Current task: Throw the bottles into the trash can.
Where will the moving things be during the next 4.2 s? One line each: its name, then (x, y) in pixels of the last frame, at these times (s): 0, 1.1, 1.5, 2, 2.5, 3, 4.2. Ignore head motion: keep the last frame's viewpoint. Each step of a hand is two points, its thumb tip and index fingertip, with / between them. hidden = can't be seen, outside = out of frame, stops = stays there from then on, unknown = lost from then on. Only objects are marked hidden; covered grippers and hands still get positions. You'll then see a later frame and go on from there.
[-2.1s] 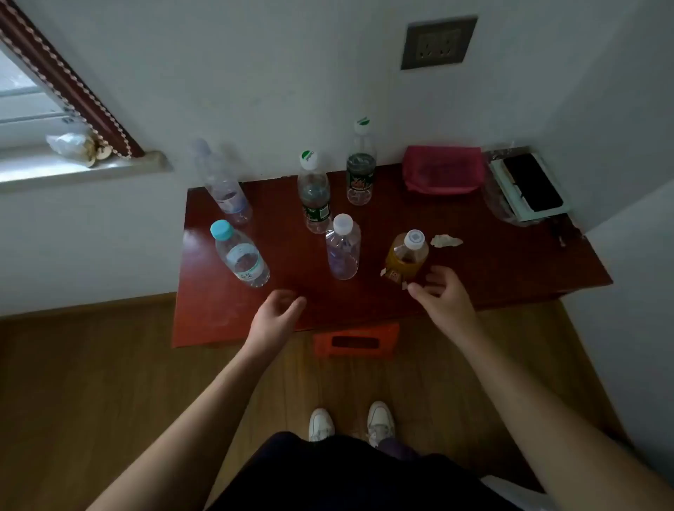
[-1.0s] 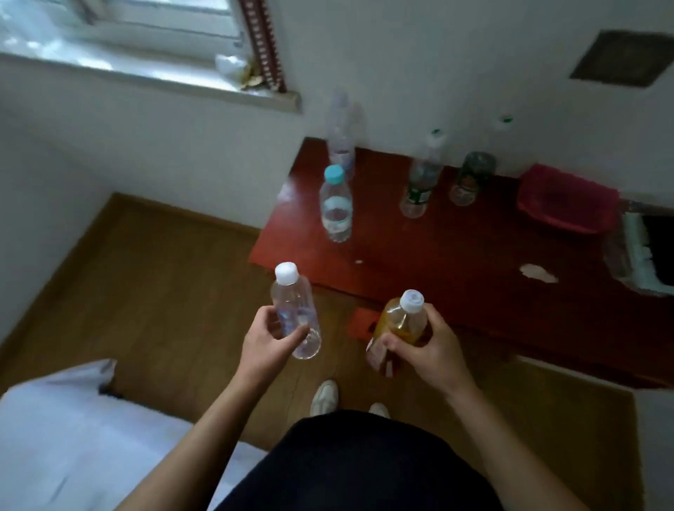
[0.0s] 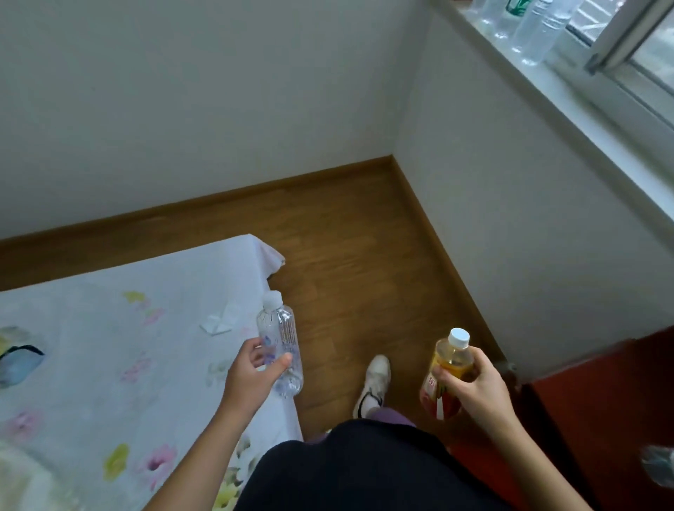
clear bottle with white cap and purple label: (280, 345) (192, 159) (156, 109) (86, 149) outside outside outside
amber tea bottle with white cap: (448, 374) (302, 112) (263, 80) (107, 59) (12, 87) outside outside
left hand: (289, 353)/(271, 342) (203, 162)/(191, 169) (169, 112)/(156, 118) (100, 144)/(99, 163) outside outside outside
right hand: (431, 372)/(448, 352) (294, 119)/(303, 111) (256, 85)/(265, 82) (103, 63)/(96, 62) (8, 93)/(1, 91) outside outside

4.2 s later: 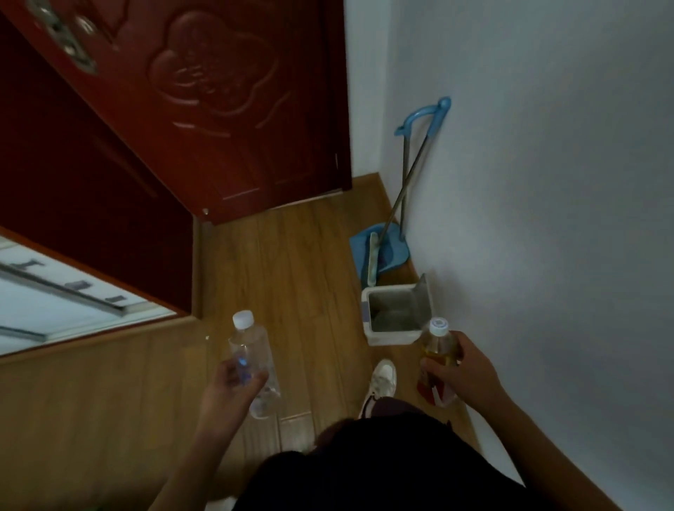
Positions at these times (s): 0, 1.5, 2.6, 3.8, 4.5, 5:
clear bottle with white cap and purple label: (254, 365) (368, 254) (390, 296) hidden hidden hidden
amber tea bottle with white cap: (438, 361) (391, 280) (394, 310) (386, 297) hidden hidden
left hand: (267, 371)/(251, 365) (366, 261)/(373, 251) (382, 303)/(392, 294) (354, 266)/(350, 270) (382, 311)/(371, 313) (485, 442)/(470, 434)
right hand: (420, 363)/(436, 341) (383, 289)/(400, 300) (382, 311)/(399, 321) (324, 357)/(322, 364) (274, 474)/(275, 472) outside

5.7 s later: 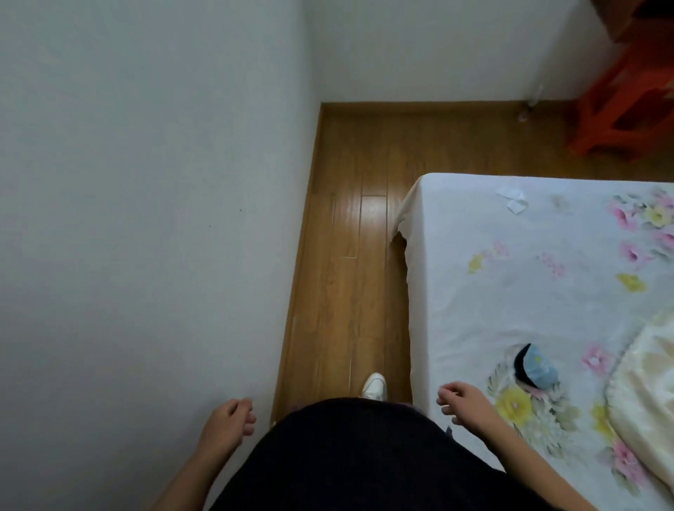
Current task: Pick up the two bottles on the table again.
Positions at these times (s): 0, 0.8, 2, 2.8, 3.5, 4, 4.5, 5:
left hand: (248, 404)/(252, 420) (307, 180)/(309, 189) (399, 25)/(396, 34) (553, 3)/(546, 8) outside outside outside outside
right hand: (441, 394)/(438, 398) (444, 216)/(440, 221) (488, 70)/(482, 73) (607, 56)/(602, 60) outside outside outside outside

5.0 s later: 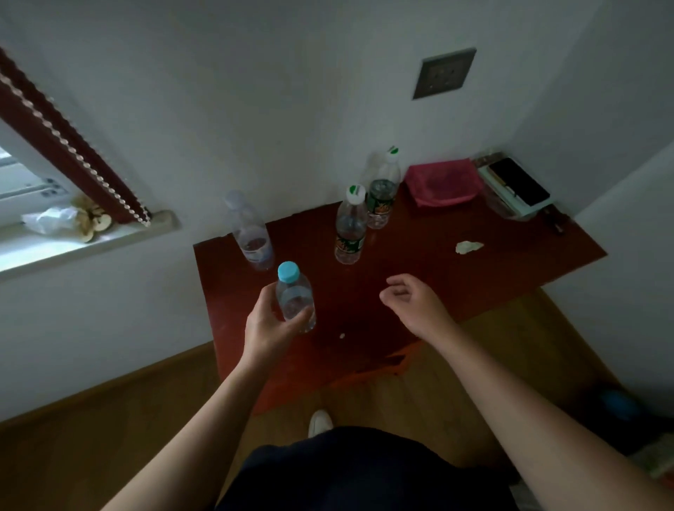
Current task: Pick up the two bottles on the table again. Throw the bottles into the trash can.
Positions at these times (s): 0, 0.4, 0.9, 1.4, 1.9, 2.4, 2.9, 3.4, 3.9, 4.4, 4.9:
clear water bottle with light blue cap: (296, 298) (246, 297) (171, 389) outside outside outside outside hidden hidden hidden hidden
green-label water bottle with white and green cap: (351, 227) (348, 223) (288, 261) outside outside outside outside outside hidden hidden hidden
left hand: (312, 311)/(288, 287) (257, 304)/(241, 289) (187, 384)/(162, 382) outside outside outside outside unknown
right hand: (380, 290)/(384, 282) (329, 233)/(351, 216) (278, 272)/(287, 252) outside outside outside outside outside unknown

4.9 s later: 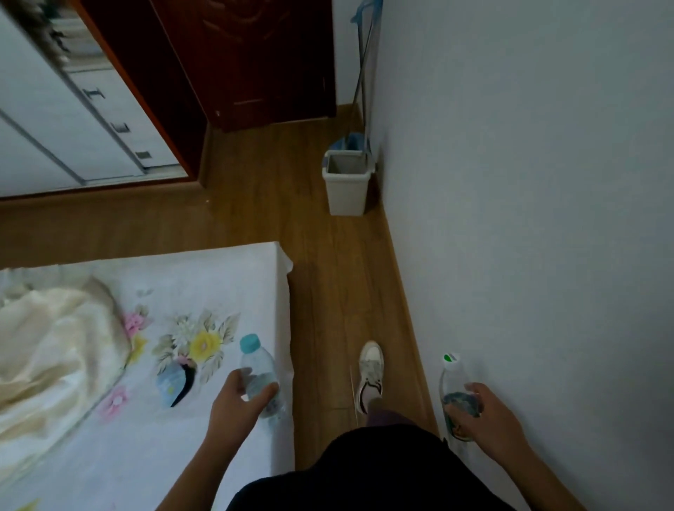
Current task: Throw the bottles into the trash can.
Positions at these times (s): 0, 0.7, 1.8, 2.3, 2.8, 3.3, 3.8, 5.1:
clear water bottle with light blue cap: (261, 377) (228, 278) (255, 90) (297, 78) (319, 104) (332, 150) (340, 163) (347, 175)
green-label water bottle with white and green cap: (458, 401) (358, 177) (344, 75) (345, 76) (333, 112) (347, 147) (348, 159) (350, 168)
left hand: (277, 386)/(255, 376) (242, 235)/(221, 252) (264, 50)/(255, 52) (299, 38)/(298, 41) (320, 67)/(325, 71) (332, 124)/(340, 122) (339, 140)/(347, 137) (328, 139)/(327, 143)
right hand: (443, 408)/(461, 389) (346, 171)/(355, 166) (335, 64)/(343, 63) (336, 55)/(346, 63) (328, 89)/(336, 101) (343, 130)/(349, 139) (343, 142)/(351, 151) (348, 153)/(357, 163)

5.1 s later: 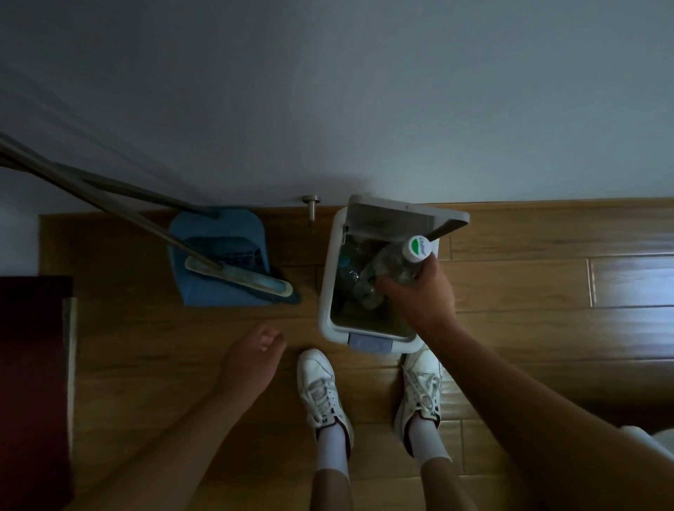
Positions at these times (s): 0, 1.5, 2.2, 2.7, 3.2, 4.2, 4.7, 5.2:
green-label water bottle with white and green cap: (392, 271) (400, 287) (400, 287) hidden hidden hidden hidden hidden
left hand: (282, 331)/(282, 333) outside unknown
right hand: (381, 278)/(406, 252) outside unknown

